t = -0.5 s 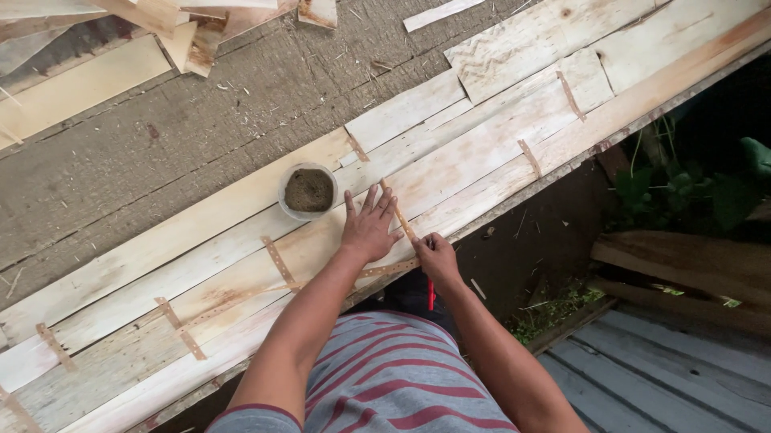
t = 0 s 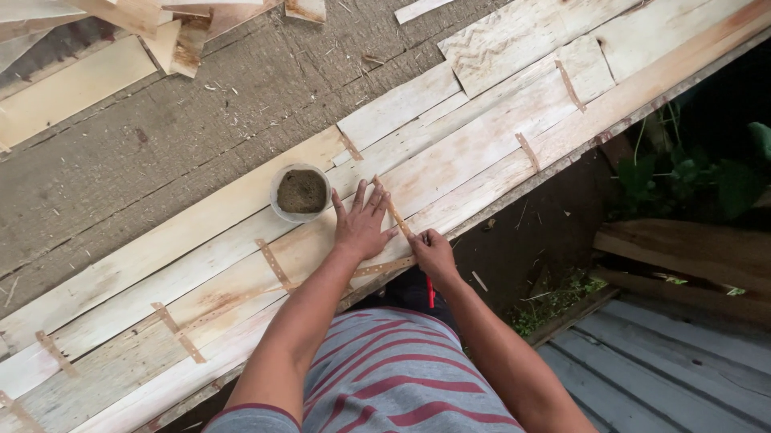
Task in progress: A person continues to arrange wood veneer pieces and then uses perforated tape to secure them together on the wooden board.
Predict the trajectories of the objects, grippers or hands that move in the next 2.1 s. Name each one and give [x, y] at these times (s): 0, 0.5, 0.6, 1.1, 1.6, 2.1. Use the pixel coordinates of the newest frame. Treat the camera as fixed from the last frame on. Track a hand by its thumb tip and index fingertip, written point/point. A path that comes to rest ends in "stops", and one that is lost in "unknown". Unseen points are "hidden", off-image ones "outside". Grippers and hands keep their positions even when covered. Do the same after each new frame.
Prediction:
red utility knife: [430, 286] [438, 289] [439, 289] [442, 285] [424, 207] [418, 195]
left hand: [400, 228]/[387, 195] [396, 220]/[386, 193] [398, 217]/[386, 193] [406, 222]/[385, 190] [405, 224]/[384, 187] [404, 224]/[378, 182]
right hand: [410, 235]/[415, 246] [413, 235]/[418, 245] [412, 234]/[419, 245] [409, 235]/[417, 245] [402, 216]/[422, 215] [399, 200]/[417, 204]

